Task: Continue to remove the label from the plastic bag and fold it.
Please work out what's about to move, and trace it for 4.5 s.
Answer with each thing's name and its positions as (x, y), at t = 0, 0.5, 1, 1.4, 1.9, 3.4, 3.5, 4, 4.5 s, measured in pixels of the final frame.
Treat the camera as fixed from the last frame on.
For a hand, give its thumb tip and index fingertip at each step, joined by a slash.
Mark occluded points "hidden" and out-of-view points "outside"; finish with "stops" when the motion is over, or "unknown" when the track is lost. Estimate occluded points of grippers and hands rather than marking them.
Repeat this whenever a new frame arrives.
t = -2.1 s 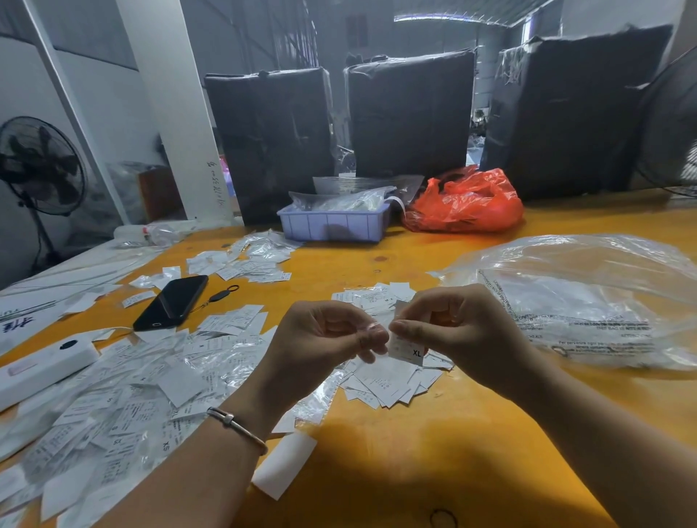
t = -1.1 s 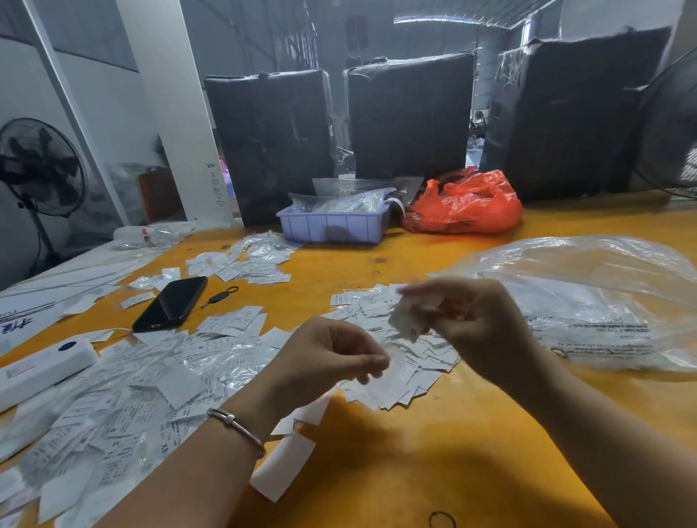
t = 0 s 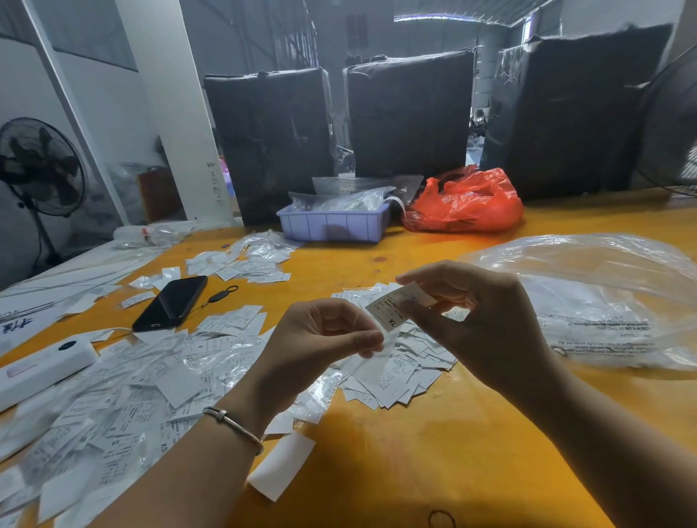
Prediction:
white printed XL label: (397, 307) (385, 326) (376, 358) (372, 353) (349, 360) hidden hidden hidden hidden
small clear plastic sleeve: (380, 339) (374, 344) (376, 353) (372, 350) (352, 357) hidden hidden hidden hidden
small clear plastic sleeve: hidden hidden hidden hidden hidden hidden hidden (439, 326) (389, 338)
left hand: (383, 338)/(380, 335) (384, 339)/(383, 340) (385, 341)/(384, 344) (380, 334)/(375, 342) (364, 335)/(366, 333) (319, 338)/(341, 348) (321, 338)/(343, 347) (370, 339)/(374, 318) (373, 351)/(369, 349)
right hand: (401, 311)/(395, 279) (398, 313)/(387, 284) (388, 332)/(372, 324) (388, 318)/(380, 298) (428, 298)/(430, 304) (537, 297)/(518, 285) (541, 285)/(522, 276) (440, 320)/(432, 300) (408, 329)/(404, 308)

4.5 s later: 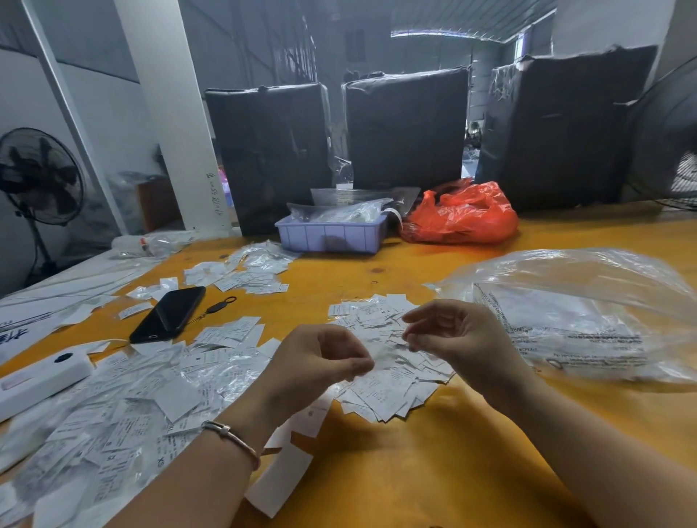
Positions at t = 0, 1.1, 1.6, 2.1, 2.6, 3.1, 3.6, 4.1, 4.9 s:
small clear plastic sleeve: (387, 351) (357, 332) (361, 324) (357, 320) (371, 346) (387, 371) (380, 347) (380, 351) (374, 356)
white printed L label: hidden (369, 400) (397, 338) (426, 306) (392, 360) (414, 321) (419, 305) (415, 312) (390, 336)
left hand: (371, 364)/(367, 362) (355, 343)/(356, 332) (356, 336)/(358, 336) (363, 330)/(367, 331) (381, 363)/(374, 362) (384, 371)/(380, 372) (384, 358)/(369, 355) (385, 359)/(372, 354) (381, 350)/(374, 352)
right hand: (406, 341)/(402, 321) (365, 413)/(390, 397) (410, 347)/(413, 342) (435, 299)/(418, 285) (383, 345)/(383, 348) (416, 311)/(402, 291) (420, 304)/(420, 265) (419, 307)/(413, 273) (412, 317)/(406, 307)

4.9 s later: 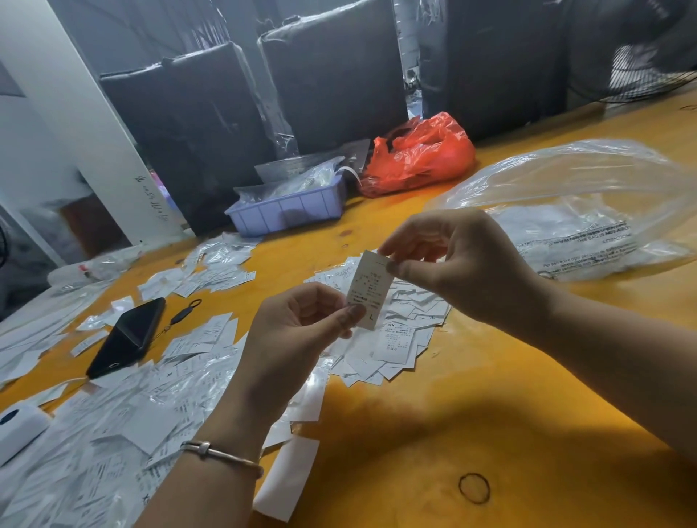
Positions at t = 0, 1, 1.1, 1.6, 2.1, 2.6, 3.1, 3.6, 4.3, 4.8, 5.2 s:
small clear plastic sleeve: (357, 316) (364, 330) (371, 332) (338, 341) hidden hidden hidden hidden hidden hidden hidden
white printed L label: (369, 290) (365, 334) (372, 336) (339, 346) hidden hidden hidden hidden hidden hidden hidden
small clear plastic sleeve: hidden hidden hidden hidden hidden hidden (480, 227) (400, 283) (363, 313) (325, 303) (323, 292)
left hand: (363, 308)/(357, 312) (366, 314)/(362, 274) (366, 310)/(368, 295) (325, 309)/(346, 305) (245, 344)/(279, 340) (292, 318)/(314, 323) (301, 317)/(324, 319) (348, 306)/(352, 299) (353, 309)/(348, 312) (327, 309)/(322, 296) (325, 295)/(315, 309)
right hand: (389, 263)/(380, 253) (380, 289)/(360, 265) (381, 285)/(362, 261) (393, 280)/(374, 266) (483, 245)/(466, 238) (515, 239)/(498, 244) (479, 201)/(477, 208) (407, 281)/(395, 256) (385, 320)/(377, 298) (385, 363)/(381, 320) (376, 357)/(374, 326)

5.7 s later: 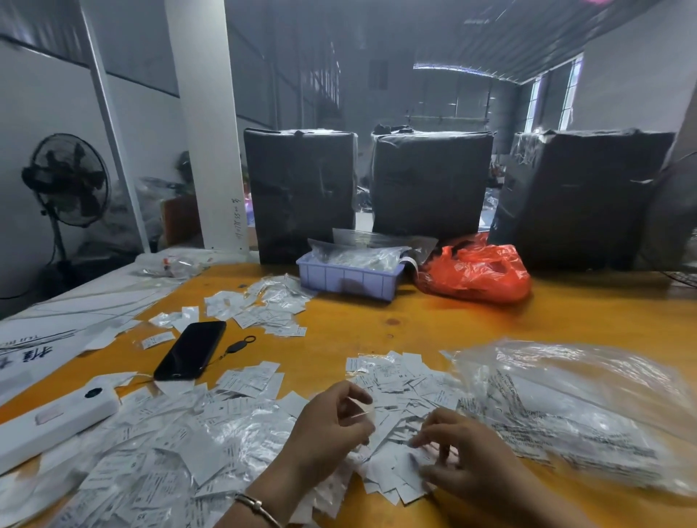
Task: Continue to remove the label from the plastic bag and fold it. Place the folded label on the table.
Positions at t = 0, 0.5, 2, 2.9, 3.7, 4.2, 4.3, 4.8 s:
small clear plastic sleeve: (372, 415) (377, 423) (369, 410) (401, 423) (406, 431) (411, 432) stops
white printed size label: hidden (418, 464) (417, 473) (450, 387) (432, 403) (436, 403) (440, 400) (434, 405)
left hand: (368, 422)/(371, 403) (386, 418)/(386, 421) (366, 416)/(371, 415) (403, 438)/(402, 432) (407, 449)/(405, 437) stops
right hand: (414, 461)/(400, 441) (412, 467)/(397, 445) (408, 472)/(401, 458) (456, 394)/(455, 376) (437, 405)/(449, 410) (443, 411)/(450, 406) (448, 412)/(454, 403) (444, 417)/(447, 413)

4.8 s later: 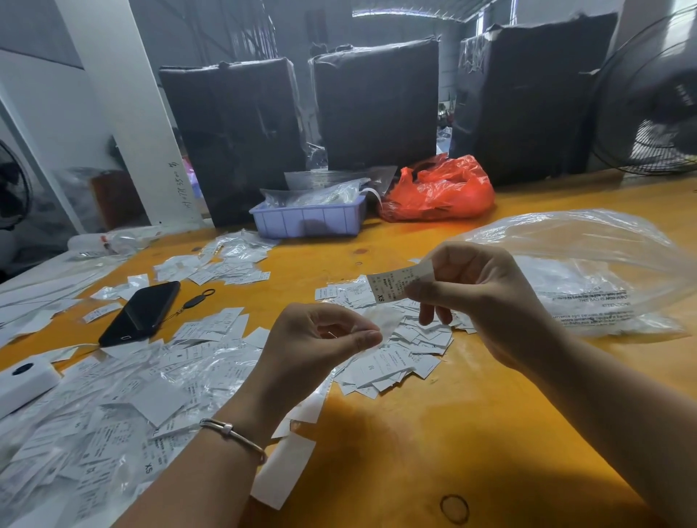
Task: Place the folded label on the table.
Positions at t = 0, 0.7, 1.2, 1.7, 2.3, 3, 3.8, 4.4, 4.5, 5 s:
small clear plastic sleeve: (381, 322) (381, 323) (380, 340) (378, 314) (383, 339) (377, 336) (373, 339) (372, 342) (370, 350) (343, 351)
white printed size label: (400, 282) (400, 290) (395, 315) (409, 272) (393, 307) (393, 302) (392, 329) (372, 346) (370, 354) (341, 354)
left hand: (382, 338)/(381, 332) (381, 338)/(380, 332) (387, 340)/(388, 342) (367, 319)/(376, 321) (383, 350)/(385, 352) (382, 337)/(379, 341) (388, 343)/(385, 343) (382, 337)/(385, 336) (380, 335)/(382, 337) (345, 330)/(362, 327)
right hand: (411, 289)/(415, 290) (407, 293)/(412, 293) (405, 302)/(409, 307) (408, 281)/(399, 274) (384, 324)/(387, 326) (402, 303)/(404, 295) (406, 319)/(402, 321) (388, 325)/(377, 319) (383, 329)/(374, 325) (486, 281)/(483, 285)

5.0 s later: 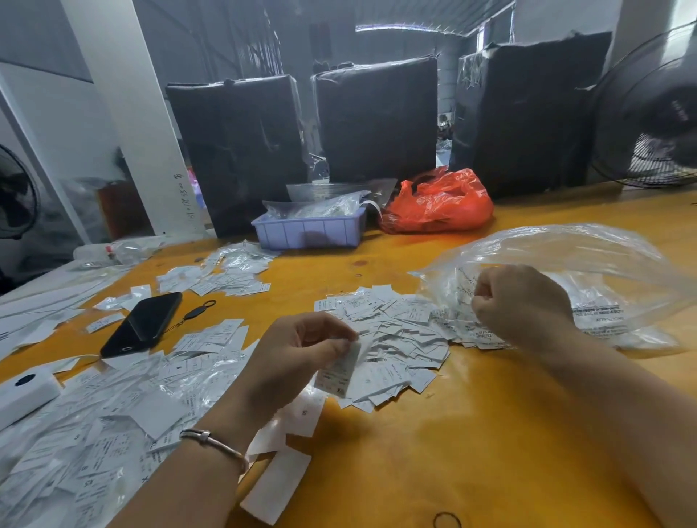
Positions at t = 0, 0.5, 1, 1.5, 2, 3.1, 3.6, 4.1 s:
small clear plastic sleeve: hidden hidden hidden (390, 317) (346, 333) (339, 341) (359, 336) (369, 348)
white printed M label: hidden hidden hidden hidden hidden (385, 345) (407, 285) (393, 306)
left hand: (342, 343)/(359, 341) (287, 365)/(302, 376) (309, 345)/(331, 349) (375, 337)/(367, 313) (339, 331)/(340, 327) (345, 341)/(342, 335) (366, 345)/(364, 353) (378, 358)/(369, 358)
right hand: (483, 294)/(479, 298) (504, 299)/(493, 298) (514, 293)/(492, 273) (416, 325)/(402, 304) (386, 369)/(373, 348) (393, 357)/(392, 349) (408, 292)/(407, 279) (395, 307)/(393, 302)

